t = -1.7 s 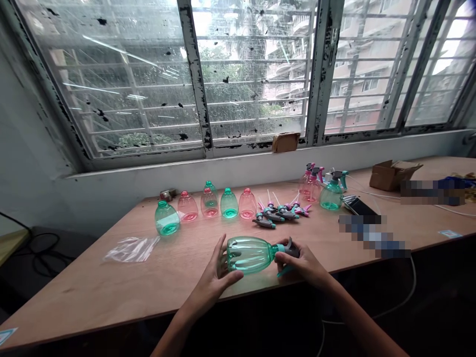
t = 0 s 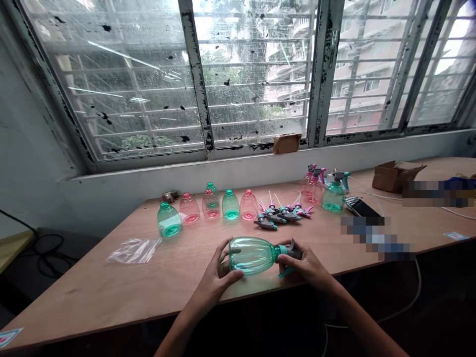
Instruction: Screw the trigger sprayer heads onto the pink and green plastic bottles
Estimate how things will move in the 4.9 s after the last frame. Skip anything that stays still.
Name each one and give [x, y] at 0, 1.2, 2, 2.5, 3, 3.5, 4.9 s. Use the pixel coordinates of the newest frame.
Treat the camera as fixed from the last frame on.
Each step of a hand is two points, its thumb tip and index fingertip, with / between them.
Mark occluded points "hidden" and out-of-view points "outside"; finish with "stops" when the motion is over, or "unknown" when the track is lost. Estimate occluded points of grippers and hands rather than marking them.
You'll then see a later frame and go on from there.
left hand: [241, 268]/[233, 237] [245, 275]/[234, 236] [244, 273]/[235, 236] [245, 277]/[233, 236] [245, 278]/[232, 235] [247, 279]/[234, 236] [242, 270]/[232, 236]

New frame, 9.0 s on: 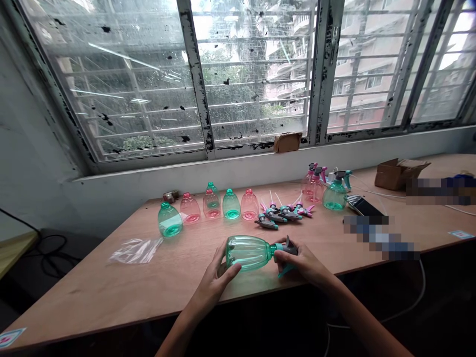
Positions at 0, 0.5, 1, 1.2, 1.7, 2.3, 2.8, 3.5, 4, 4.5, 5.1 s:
left hand: [239, 263]/[231, 235] [242, 268]/[229, 233] [242, 269]/[228, 232] [237, 261]/[227, 234] [241, 262]/[234, 236] [244, 269]/[229, 232] [245, 271]/[230, 232] [241, 263]/[231, 234] [242, 265]/[235, 237] [242, 267]/[235, 236] [244, 270]/[230, 233]

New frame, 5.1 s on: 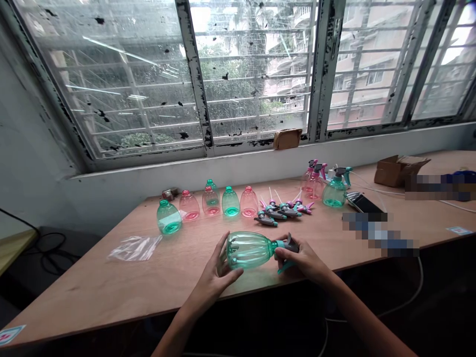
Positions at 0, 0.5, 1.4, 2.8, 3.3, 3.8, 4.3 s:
left hand: [243, 267]/[229, 230] [243, 268]/[232, 232] [231, 250]/[236, 243] [242, 265]/[232, 233] [241, 264]/[230, 231] [241, 269]/[228, 232] [239, 265]/[229, 232]

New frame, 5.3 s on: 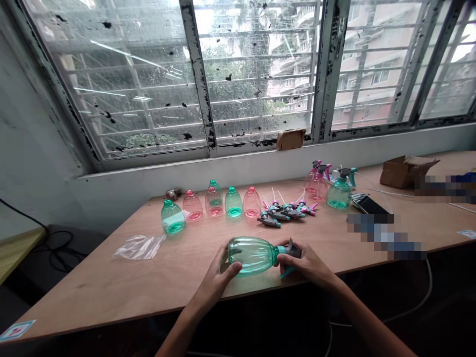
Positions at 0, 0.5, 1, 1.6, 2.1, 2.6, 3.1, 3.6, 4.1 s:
green plastic bottle: [251, 256] [254, 261] [237, 283] [224, 258] [304, 227] [328, 205] stops
grey and teal trigger sprayer head: [292, 254] [295, 256] [287, 279] [264, 224] [315, 198] [338, 180] stops
green plastic bottle: [233, 202] [233, 202] [233, 202] [233, 202] [233, 202] [233, 202] [232, 212] [245, 246] [235, 241]
grey and teal trigger sprayer head: [280, 216] [280, 216] [280, 216] [280, 216] [280, 216] [280, 216] [280, 216] [279, 217] [304, 231]
left hand: [240, 260]/[236, 235] [248, 286]/[238, 240] [216, 264]/[223, 254] [199, 256]/[217, 242] [259, 281]/[255, 248] [246, 221]/[235, 203] [237, 209]/[232, 201] [256, 263]/[237, 230] [245, 253]/[229, 233]
right hand: [277, 255]/[275, 251] [285, 249]/[279, 255] [278, 269]/[271, 279] [294, 289]/[262, 251] [300, 233]/[315, 218] [323, 204]/[342, 197] [290, 220]/[289, 206] [277, 215]/[271, 208] [305, 227]/[304, 225]

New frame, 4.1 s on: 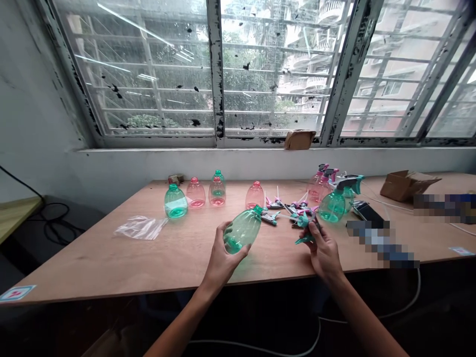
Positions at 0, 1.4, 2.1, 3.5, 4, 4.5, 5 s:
green plastic bottle: [242, 230] [262, 241] [263, 241] [266, 243] [261, 243] [265, 246] [267, 243]
grey and teal trigger sprayer head: [310, 228] [299, 242] [300, 247] stops
left hand: [249, 243]/[234, 222] [256, 255]/[242, 222] [258, 252]/[243, 222] [257, 248]/[250, 228] [248, 238]/[248, 234] [260, 260]/[247, 225] [258, 258]/[244, 222]
right hand: [311, 225]/[309, 223] [288, 242]/[283, 235] [285, 250]/[283, 242] [285, 249]/[283, 242] [284, 254]/[280, 242] [286, 249]/[283, 243] [287, 246]/[284, 243]

